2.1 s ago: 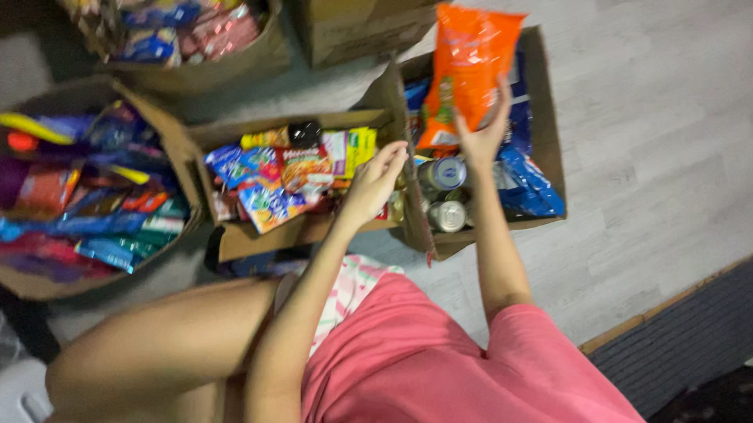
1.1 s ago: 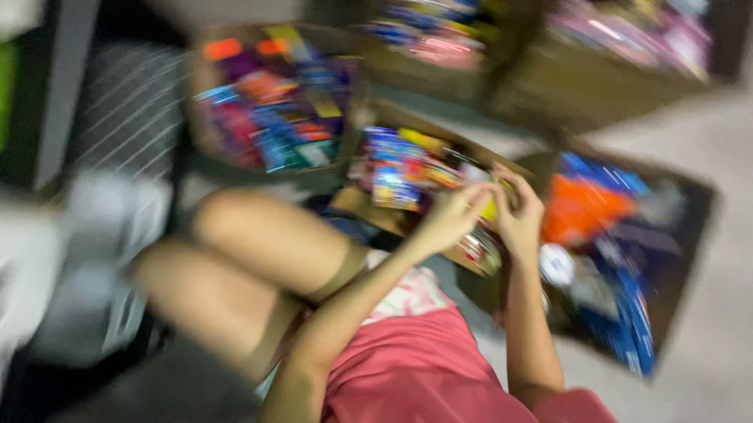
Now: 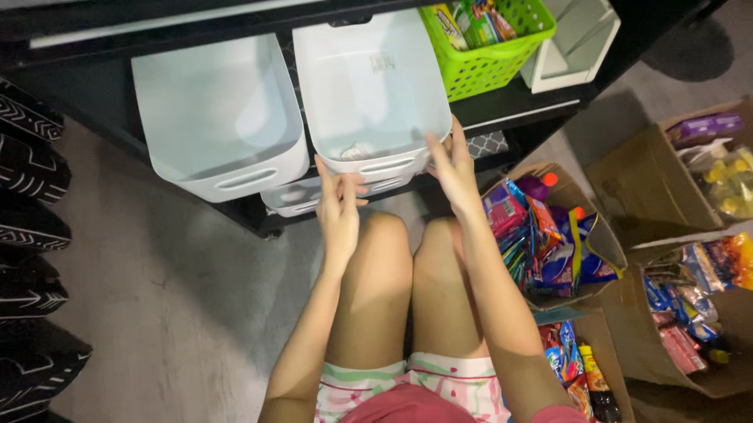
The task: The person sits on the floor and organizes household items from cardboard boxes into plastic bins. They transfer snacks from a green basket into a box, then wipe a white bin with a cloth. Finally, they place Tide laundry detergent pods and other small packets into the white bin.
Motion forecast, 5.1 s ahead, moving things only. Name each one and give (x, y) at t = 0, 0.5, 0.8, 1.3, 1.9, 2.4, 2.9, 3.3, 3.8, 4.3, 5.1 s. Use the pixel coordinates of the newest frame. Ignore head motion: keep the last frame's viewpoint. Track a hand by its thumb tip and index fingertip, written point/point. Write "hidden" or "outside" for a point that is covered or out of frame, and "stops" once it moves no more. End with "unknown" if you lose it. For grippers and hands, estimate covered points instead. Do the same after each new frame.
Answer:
green plastic basket: (485, 38) (485, 38) (480, 45) (495, 91) (563, 213) (593, 317) (572, 318) (572, 321) (581, 331) (570, 327) (570, 324)
green and light blue snack packs: (468, 14) (468, 14) (468, 14) (468, 14) (468, 14) (468, 14) (468, 14) (587, 294) (607, 307) (635, 313) outside
medium white plastic bin: (372, 92) (354, 86) (354, 86) (354, 86) (354, 86) hidden hidden hidden hidden hidden hidden
left hand: (349, 178)/(314, 155) (376, 163)/(349, 137) (391, 159)/(374, 137) (460, 108)/(443, 92) (511, 224)/(512, 192) (541, 308)/(541, 291) (527, 317)/(524, 300) (528, 320)/(523, 301) (535, 323)/(531, 297) (527, 319)/(523, 299) (525, 316)/(522, 297)
right hand: (431, 138)/(444, 115) (487, 72)/(502, 39) (493, 70)/(492, 49) (519, 166)/(521, 151) (680, 290)/(649, 258) (623, 382)/(640, 361) (624, 356)/(649, 335) (567, 303)/(618, 295) (572, 321)/(615, 303) (593, 325)/(640, 308) (687, 403)/(708, 395)

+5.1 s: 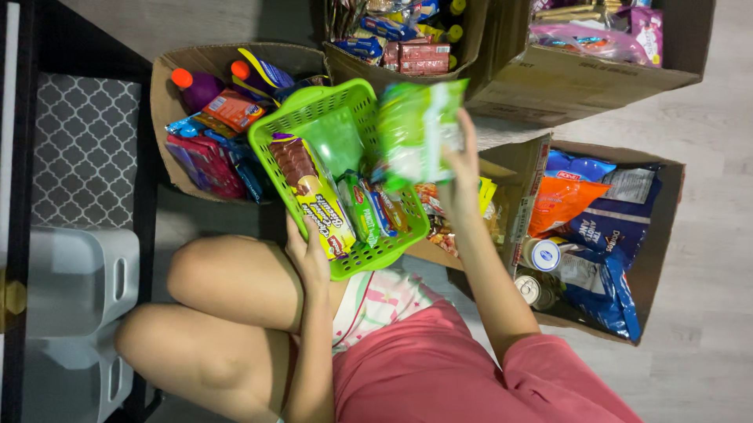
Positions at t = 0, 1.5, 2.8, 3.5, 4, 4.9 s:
yellow chocolate biscuit pack: (313, 195) (313, 195) (313, 195) (278, 212) (276, 243) outside
green and light blue snack packs: (419, 132) (425, 41) stops
green snack pack with small bars: (373, 209) (354, 210) (362, 197) (334, 208) (363, 212) (483, 17)
left hand: (308, 216)/(294, 199) (308, 210)/(291, 193) (308, 212)/(282, 194) (324, 237)/(243, 221) (290, 273)/(229, 227) (418, 8)/outside
right hand: (445, 151)/(459, 111) (346, 209)/(351, 164) (368, 194)/(371, 181) (342, 223)/(338, 207) (393, 187)/(391, 172) (511, 9)/outside

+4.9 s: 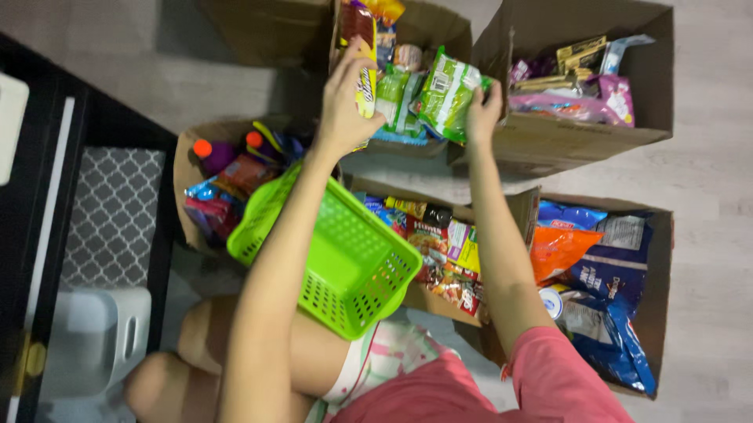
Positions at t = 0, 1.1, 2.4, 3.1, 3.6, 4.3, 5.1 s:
green plastic basket: (327, 253) (327, 253) outside outside stops
yellow chocolate biscuit pack: (359, 65) (361, 73) (294, 165) stops
green snack pack with small bars: (451, 96) (456, 91) (385, 230) stops
left hand: (381, 109)/(373, 69) (378, 103)/(355, 71) outside outside outside outside outside
right hand: (478, 85)/(490, 73) (452, 109)/(458, 94) (37, 280)/(27, 266) outside (106, 336)/(103, 339) (288, 284)/(280, 277) outside

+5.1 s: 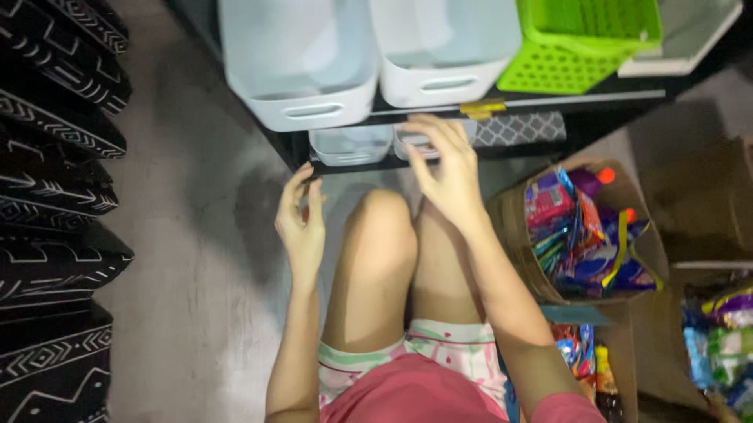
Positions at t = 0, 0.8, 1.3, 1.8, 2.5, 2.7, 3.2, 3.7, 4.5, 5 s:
large white plastic bin: (300, 56) (337, 95) (369, 165) (374, 173) (325, 109) (324, 83) (313, 107) stops
small white plastic bin: (351, 143) (351, 143) (351, 143) (351, 143) (351, 143) (351, 143) (351, 143) (343, 143) (323, 167) (361, 249)
left hand: (317, 185)/(312, 169) (247, 213)/(258, 181) (317, 243)/(325, 218) (318, 250)/(335, 229) (261, 215)/(263, 181) (273, 208)/(283, 182) (317, 193)/(318, 182) (322, 196)/(321, 186) (277, 206)/(291, 200) (274, 327)/(299, 286)
right hand: (409, 148)/(408, 126) (387, 194)/(388, 190) (437, 271)/(426, 262) (442, 272)/(433, 269) (376, 180)/(378, 172) (359, 133)/(364, 126) (351, 130)/(351, 125) (347, 175)/(347, 164) (336, 215)/(322, 200) (411, 374)/(384, 370)

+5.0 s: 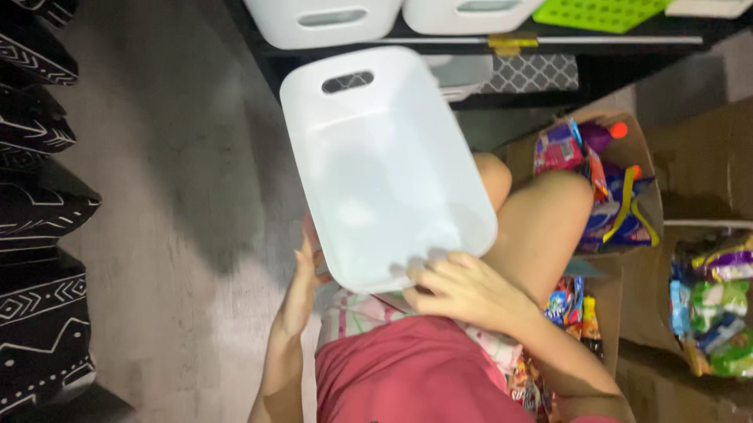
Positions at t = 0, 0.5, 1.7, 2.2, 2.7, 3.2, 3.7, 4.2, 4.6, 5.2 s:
small white plastic bin: (386, 170) (533, 229) (591, 198) (530, 183) (537, 184) (519, 191) (510, 188) (538, 202) (539, 212) (552, 215)
orange Tide packet: (597, 174) (597, 174) (597, 174) (597, 174) (597, 174) (597, 174) (590, 179) (644, 217) (677, 254) (643, 211)
left hand: (292, 251)/(311, 215) (450, 326)/(436, 258) (544, 230)/(532, 196) (473, 191)/(460, 175) (495, 177)/(466, 166) (485, 185)/(479, 185) (478, 182)/(464, 178) (505, 193)/(488, 188) (505, 197)/(494, 192) (516, 200)/(505, 181)
right hand: (434, 296)/(409, 292) (531, 386)/(521, 385) (628, 280)/(618, 259) (598, 246)/(600, 227) (609, 247)/(605, 229) (650, 255)/(627, 239) (609, 210)/(616, 193) (703, 231)/(722, 214) (745, 263)/outside (701, 217)/(721, 205)

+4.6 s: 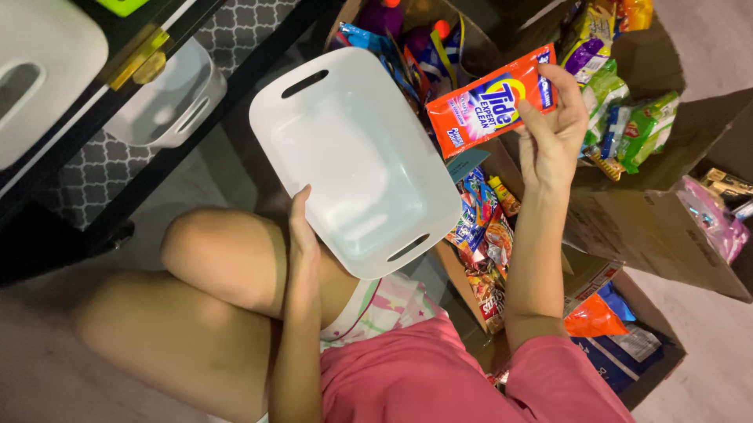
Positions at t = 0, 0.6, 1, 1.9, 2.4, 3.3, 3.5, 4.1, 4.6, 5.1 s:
small white plastic bin: (355, 162) (366, 157) (374, 163) (376, 161) (368, 159) (379, 153) (373, 151) (372, 156) (364, 150) (364, 147)
orange Tide packet: (492, 102) (421, 100) (319, 122) (301, 91) stops
orange Tide packet: hidden hidden hidden (423, 82) (423, 82) (446, 76) (454, 98) (421, 118) (318, 120) (301, 102)
left hand: (305, 189)/(307, 177) (318, 182)/(305, 160) (323, 179)/(307, 151) (324, 178)/(311, 150) (318, 179)/(319, 167) (322, 174)/(283, 134) (312, 162)/(284, 119) (316, 149)/(285, 118) (305, 154)/(282, 122) (306, 153)/(280, 122)
right hand: (520, 104)/(542, 71) (446, 97)/(452, 69) (320, 119)/(303, 108) (348, 106)/(333, 88) (445, 101)/(441, 86) (451, 103)/(458, 83) (461, 115)/(476, 89) (448, 120)/(460, 84) (333, 106)/(325, 95) (313, 77)/(302, 64)

